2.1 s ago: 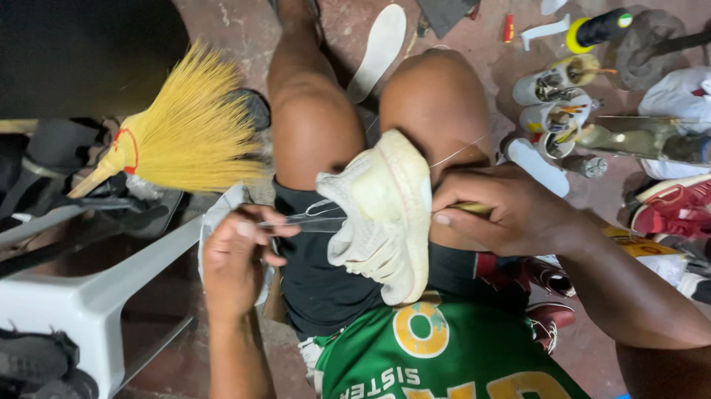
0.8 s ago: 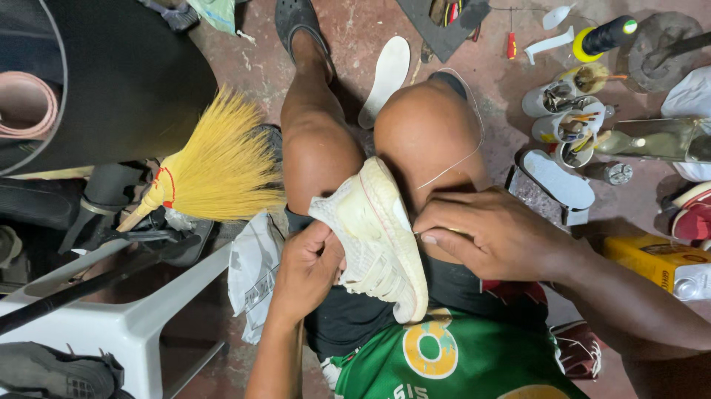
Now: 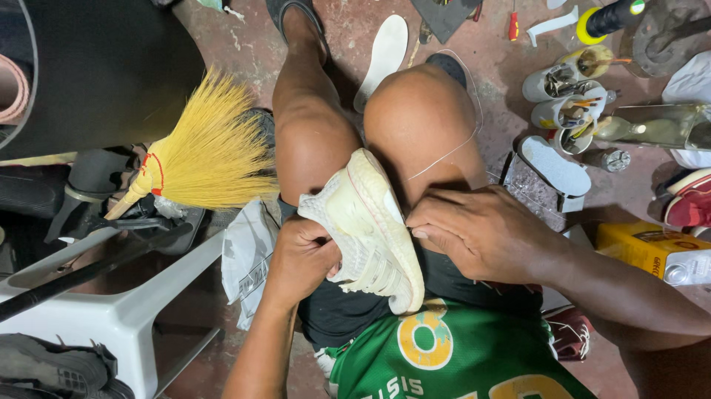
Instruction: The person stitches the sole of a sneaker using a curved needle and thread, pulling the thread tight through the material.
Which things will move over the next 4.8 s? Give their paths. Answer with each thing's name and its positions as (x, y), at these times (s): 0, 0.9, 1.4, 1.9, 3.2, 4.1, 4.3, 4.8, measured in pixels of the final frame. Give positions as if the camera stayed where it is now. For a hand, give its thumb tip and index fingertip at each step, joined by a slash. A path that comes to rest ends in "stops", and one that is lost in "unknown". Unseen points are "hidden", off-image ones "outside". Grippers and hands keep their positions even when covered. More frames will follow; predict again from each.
white sneaker: (367, 231) (359, 224) (361, 221) (367, 218) (364, 222) (407, 195) stops
stitching awl with curved needle: hidden hidden hidden hidden hidden (466, 193) (474, 196) (488, 205)
white thread: (444, 158) (442, 153) (436, 161) (438, 161) (436, 161) (426, 204) (426, 205) (431, 223)
left hand: (341, 238)/(351, 242) (337, 238)/(348, 231) (342, 238)/(349, 235) (338, 241)/(334, 253) (354, 238)/(350, 215) (399, 269)/(380, 259) (406, 238)/(402, 225) (429, 237)/(425, 220)
right hand: (425, 235)/(417, 227) (415, 234)/(410, 223) (413, 229)/(418, 206) (408, 223)/(435, 195) (406, 236)/(424, 206) (459, 224)/(485, 205) (460, 220)/(472, 193) (459, 227)/(455, 223)

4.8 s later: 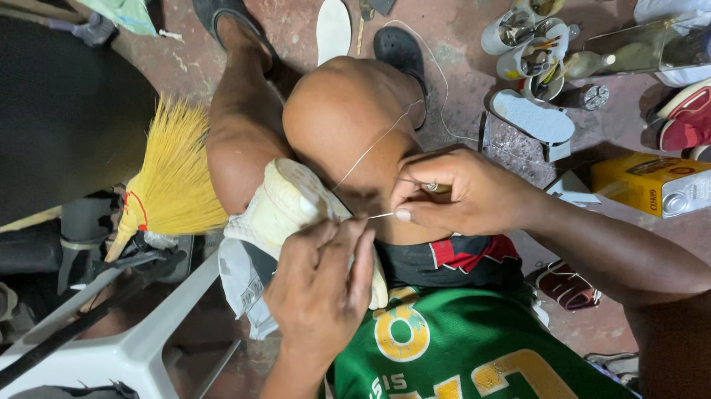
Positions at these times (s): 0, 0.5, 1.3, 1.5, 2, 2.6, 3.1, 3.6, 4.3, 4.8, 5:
stitching awl with curved needle: (431, 188) (414, 188) (410, 180) (410, 182) (408, 180) (405, 174) (404, 177) (403, 178) (405, 175) (415, 190) (415, 189)
white thread: (380, 216) (385, 215) (387, 207) (387, 210) (380, 208) (378, 209) (380, 203) (385, 204) (383, 204) (370, 206) (360, 211)
left hand: (368, 234)/(354, 219) (372, 226)/(364, 212) (385, 219)/(368, 203) (387, 218)/(374, 196) (367, 218)/(356, 201) (360, 225)/(352, 217) (374, 225)/(359, 204) (381, 212)/(371, 195) (373, 219)/(369, 200) (354, 220)/(350, 212) (338, 227)/(338, 221)
right hand: (406, 215)/(401, 212) (401, 212)/(400, 216) (399, 200)/(405, 213) (397, 203)/(404, 217) (396, 201)/(406, 213) (394, 193)/(404, 207) (391, 191)/(403, 207) (390, 194)/(398, 208) (391, 193)/(401, 208) (378, 203)/(374, 196) (377, 199)/(375, 193)

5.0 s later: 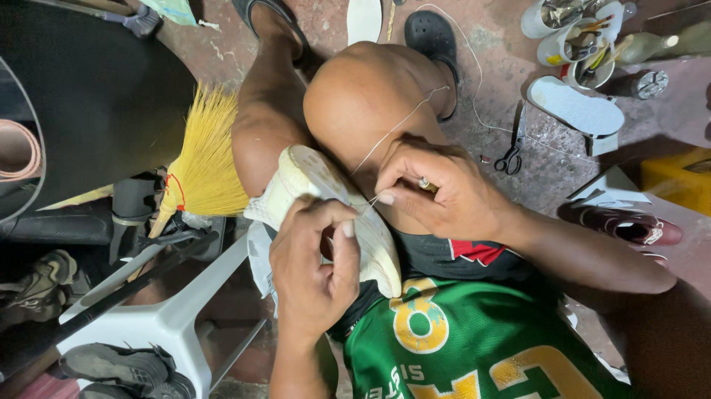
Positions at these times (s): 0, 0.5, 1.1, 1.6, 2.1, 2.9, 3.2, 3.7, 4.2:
white sneaker: (324, 199) (324, 199) (293, 226) (296, 222) (303, 220) (315, 224) (301, 223) (292, 224) (305, 227)
stitching awl with curved needle: (425, 184) (382, 228) (424, 224) hidden hidden (392, 207) (392, 202) (386, 207) (396, 220)
white thread: (368, 205) (321, 238) (364, 234) (393, 158) (375, 186) (375, 198) (377, 205) (377, 204) (373, 211)
left hand: (345, 221)/(345, 215) (256, 265)/(243, 224) (362, 258)/(340, 215) (386, 257)/(312, 199) (383, 246)/(297, 190) (316, 234)/(312, 246) (271, 247)/(258, 279) (245, 240)/(236, 266) (306, 249)/(310, 248)
right hand: (387, 194)/(384, 187) (366, 233)/(367, 223) (389, 253)/(376, 239) (473, 75)/(485, 56) (456, 202)/(437, 165) (355, 241)/(350, 172) (349, 240)/(344, 176) (349, 241)/(344, 180) (368, 255)/(357, 167)

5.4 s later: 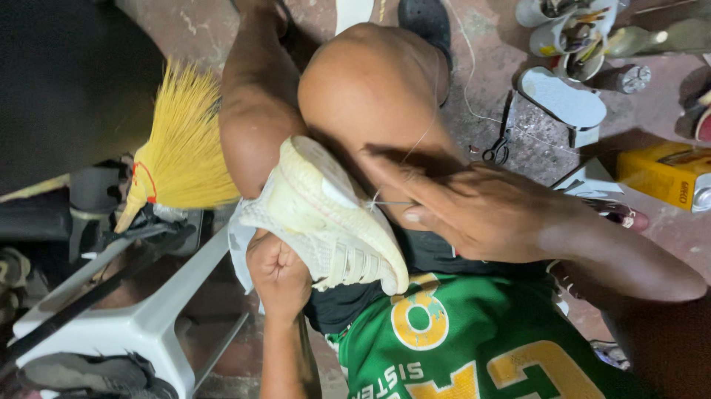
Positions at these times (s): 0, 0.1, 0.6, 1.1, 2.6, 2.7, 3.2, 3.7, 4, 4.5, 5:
white sneaker: (322, 217) (323, 224) (324, 221) (324, 223) (328, 206) (317, 210) (304, 235) (310, 231) (309, 227) (319, 206) (328, 202)
stitching awl with curved needle: (404, 204) (397, 207) (405, 198) (406, 202) (439, 186) (482, 166) (372, 220) (266, 272) (278, 260) (353, 212) (372, 199)
white thread: (374, 201) (371, 203) (372, 202) (366, 205) (381, 195) (374, 175) (383, 183) (375, 134) stops
left hand: (304, 243)/(292, 262) (303, 245)/(288, 265) (306, 242)/(291, 245) (303, 248)/(298, 205) (331, 234)/(320, 202) (295, 235)/(292, 192) (241, 263)/(263, 171) (263, 255)/(281, 179) (272, 254)/(279, 179) (323, 226)/(315, 190) (341, 218)/(331, 189)
right hand: (413, 223)/(366, 153) (398, 217)/(344, 143) (413, 212)/(365, 154) (394, 224)/(361, 167) (433, 142)/(409, 153) (505, 116)/(473, 109) (511, 144)/(501, 151) (311, 272)/(271, 265) (322, 267)/(286, 253) (392, 219)/(353, 205) (372, 206)/(355, 198)

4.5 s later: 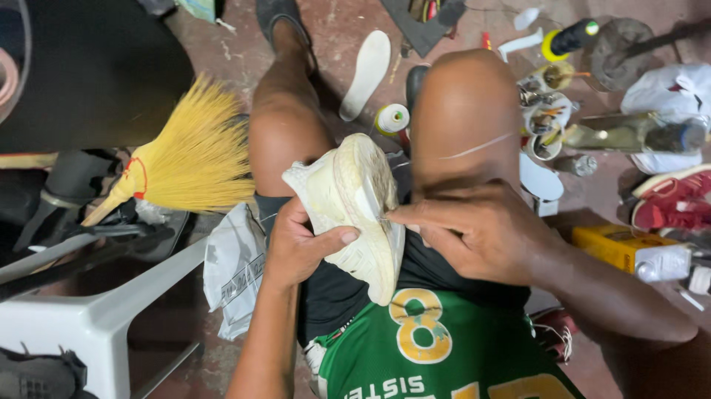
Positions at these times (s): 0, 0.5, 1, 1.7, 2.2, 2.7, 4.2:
white sneaker: (353, 216) (363, 213) (360, 212) (364, 213) (374, 208) (385, 211) (369, 223)
stitching awl with curved needle: (396, 219) (415, 210) (434, 201) (446, 192) (454, 186) (466, 187) hidden
white thread: (475, 149) (475, 149) (475, 149) (475, 149) (316, 213) (273, 220) (439, 157)
left hand: (354, 235)/(351, 202) (373, 230)/(367, 203) (370, 231)/(366, 205) (375, 231)/(371, 206) (284, 219)/(293, 222) (341, 236)/(344, 212) (346, 224)/(357, 230)
right hand: (430, 231)/(398, 212) (418, 214)/(404, 205) (426, 208)/(409, 197) (407, 216)/(410, 210) (429, 197)/(422, 186) (439, 198)/(437, 192) (431, 221)/(414, 202)

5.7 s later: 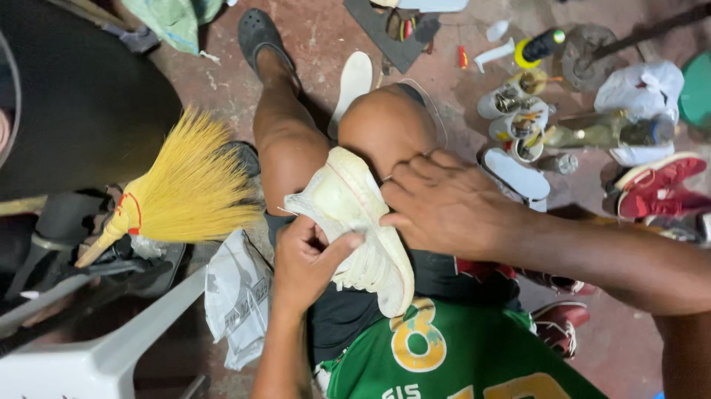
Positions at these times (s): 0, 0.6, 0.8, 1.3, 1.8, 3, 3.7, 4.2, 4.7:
stitching awl with curved needle: hidden hidden hidden (406, 206) hidden (398, 178) (395, 210) (392, 239) hidden
white thread: (391, 177) (286, 213) (392, 176) (404, 179) (427, 174) stops
left hand: (351, 236)/(343, 225) (357, 227)/(342, 239) (358, 225)/(336, 239) (369, 233)/(364, 216) (374, 235)/(369, 213) (350, 222)/(343, 228) (368, 243)/(359, 222) (363, 264)/(347, 226) (382, 245)/(373, 223)
right hand: (387, 229)/(400, 202) (383, 222)/(408, 194) (388, 225)/(404, 196) (422, 205)/(411, 201) (399, 226)/(409, 210) (414, 202)/(405, 195) (409, 241)/(377, 215) (413, 242)/(398, 239) (412, 246)/(413, 227)

